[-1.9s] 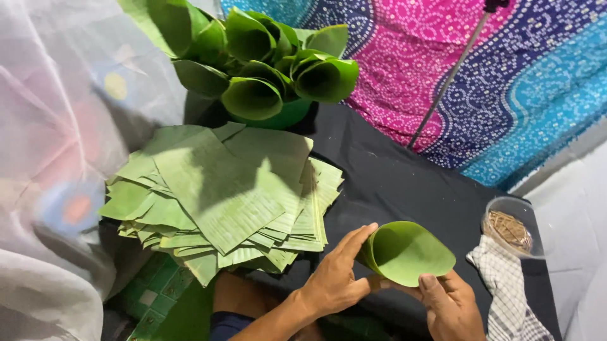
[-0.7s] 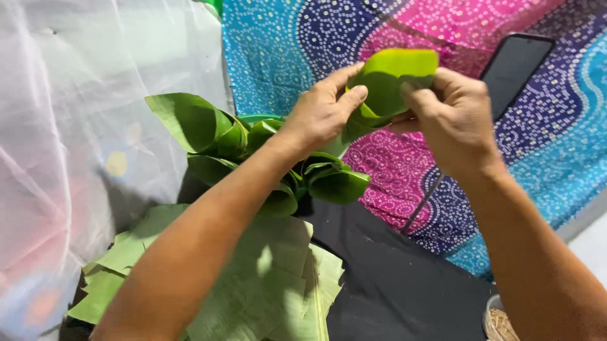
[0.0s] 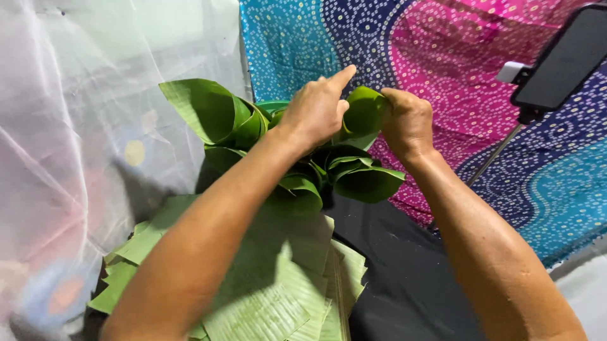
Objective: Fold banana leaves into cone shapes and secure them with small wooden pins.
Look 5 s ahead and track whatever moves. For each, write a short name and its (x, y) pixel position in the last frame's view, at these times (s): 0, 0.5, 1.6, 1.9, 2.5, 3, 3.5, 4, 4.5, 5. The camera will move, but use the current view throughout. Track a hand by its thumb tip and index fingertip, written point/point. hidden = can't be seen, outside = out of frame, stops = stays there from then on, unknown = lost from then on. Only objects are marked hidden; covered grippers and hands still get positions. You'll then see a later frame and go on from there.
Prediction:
rolled banana leaf cone: (365, 114) (368, 124) (386, 143) stops
rectangular banana leaf sheet: (245, 282) (245, 282) (236, 258) (242, 272) (245, 272) (295, 282) outside outside outside outside
left hand: (344, 103)/(350, 65) (271, 138)/(273, 104) (211, 220)/(189, 198) (197, 223)/(180, 211) (186, 229)/(174, 220) (217, 244)/(214, 235) (391, 284)/(383, 256) outside outside outside/(355, 337)
right hand: (387, 97)/(380, 89) (378, 126)/(374, 126) (311, 310)/(300, 308) (306, 314)/(309, 293) (308, 299)/(311, 281) (381, 314)/(381, 294) outside outside outside outside

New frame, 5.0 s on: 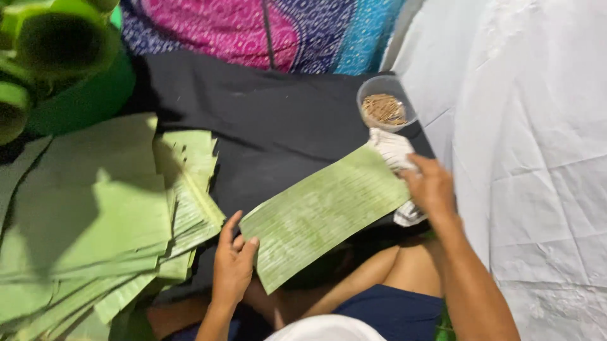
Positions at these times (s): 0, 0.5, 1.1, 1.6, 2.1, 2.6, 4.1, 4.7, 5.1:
rectangular banana leaf sheet: (324, 210) (341, 192) (347, 186) (330, 196) (342, 178) (335, 201) (309, 178) (336, 199) (323, 195)
white checkered cloth: (402, 170) (484, 167) (307, 190) (407, 180) (427, 164) (440, 167) (427, 181) (422, 175) (422, 175)
left hand: (254, 243)/(238, 217) (272, 194)/(250, 169) (268, 192)/(246, 168) (263, 196)/(250, 175) (263, 202)/(282, 196) (258, 212)/(243, 191) (219, 182)/(202, 147) (291, 232)/(292, 198) (332, 240)/(326, 203)
right hand: (400, 176)/(405, 158) (496, 164)/(513, 149) (289, 200)/(287, 174) (393, 177)/(392, 158) (437, 163)/(438, 149) (455, 163)/(461, 151) (414, 173)/(419, 159) (384, 195)/(382, 185) (391, 196)/(392, 181)

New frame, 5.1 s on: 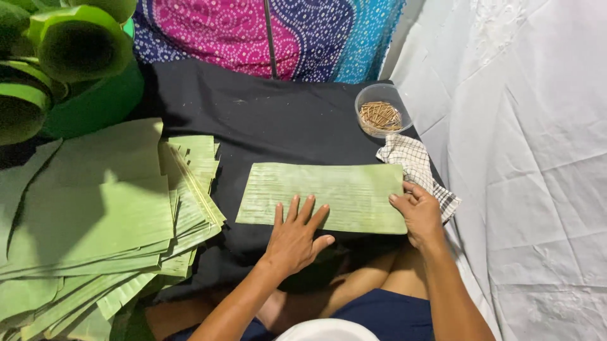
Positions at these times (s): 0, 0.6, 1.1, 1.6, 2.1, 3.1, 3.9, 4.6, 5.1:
rectangular banana leaf sheet: (324, 196) (317, 189) (323, 190) (323, 193) (325, 193) (327, 196) (332, 200) (350, 202) (350, 203)
left hand: (332, 240)/(326, 204) (331, 192)/(320, 173) (324, 176)/(318, 160) (320, 177)/(318, 160) (325, 166)/(319, 161) (325, 175)/(327, 166) (320, 174)/(323, 167) (318, 177)/(326, 168) (319, 180)/(328, 169)
right hand: (390, 197)/(391, 183) (378, 192)/(380, 176) (386, 203)/(375, 182) (391, 215)/(371, 194) (385, 216)/(368, 206) (385, 214)/(386, 196) (395, 220)/(377, 192) (398, 205)/(401, 179) (384, 201)/(384, 198)

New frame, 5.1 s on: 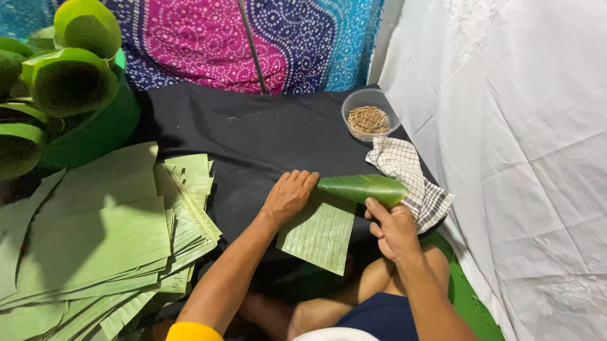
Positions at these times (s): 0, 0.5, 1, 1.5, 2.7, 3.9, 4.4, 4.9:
rectangular banana leaf sheet: (340, 207) (333, 222) (339, 231) (331, 181) (314, 200) (313, 221) (313, 204) (304, 204)
left hand: (307, 187)/(315, 175) (316, 211)/(321, 192) (316, 237)/(326, 229) (318, 195)/(316, 193) (307, 214)/(298, 168) (306, 209)/(301, 167) (301, 213)/(299, 174) (294, 199)/(291, 180)
right hand: (372, 202)/(372, 199) (363, 231)/(359, 226) (362, 218)/(348, 208) (354, 239)/(346, 209) (330, 215)/(321, 211) (321, 204)/(313, 208) (334, 198)/(330, 185) (324, 217)/(312, 197)

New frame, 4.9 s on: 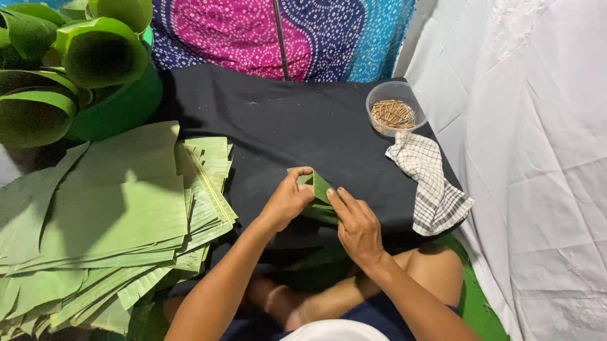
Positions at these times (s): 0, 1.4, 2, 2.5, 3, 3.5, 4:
rectangular banana leaf sheet: (322, 197) (316, 202) (310, 189) (321, 204) (327, 198) stops
left hand: (312, 191)/(310, 172) (310, 205)/(303, 164) (296, 184)/(278, 149) (306, 200)/(292, 165) (311, 202)/(295, 164) (313, 203)/(300, 161) (312, 210)/(286, 161)
right hand: (342, 211)/(331, 190) (342, 211)/(327, 193) (390, 191)/(382, 182) (359, 206)/(348, 198) (358, 209)/(353, 195) stops

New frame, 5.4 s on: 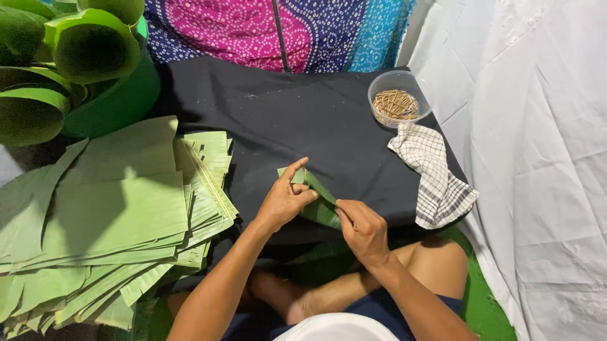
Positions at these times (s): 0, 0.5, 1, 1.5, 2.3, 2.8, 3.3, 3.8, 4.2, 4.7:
rectangular banana leaf sheet: (319, 201) (309, 196) (308, 193) (311, 182) (319, 188) (332, 201) (336, 205) (332, 203) (338, 206) (335, 240)
left hand: (314, 196)/(306, 159) (305, 184)/(298, 153) (304, 179)/(287, 147) (304, 163)/(286, 137) (324, 190)/(326, 175) (334, 206)/(323, 172) (355, 235)/(328, 169) (341, 230)/(334, 186) (339, 231)/(309, 173) (337, 238)/(355, 170)
right hand: (339, 208)/(340, 201) (339, 213)/(333, 205) (337, 215)/(328, 206) (330, 204)/(335, 193) (346, 209)/(355, 165) (346, 205)/(345, 201) (347, 199)/(348, 198) (349, 191)/(352, 176) (349, 213)/(345, 207) (343, 233)/(343, 216)

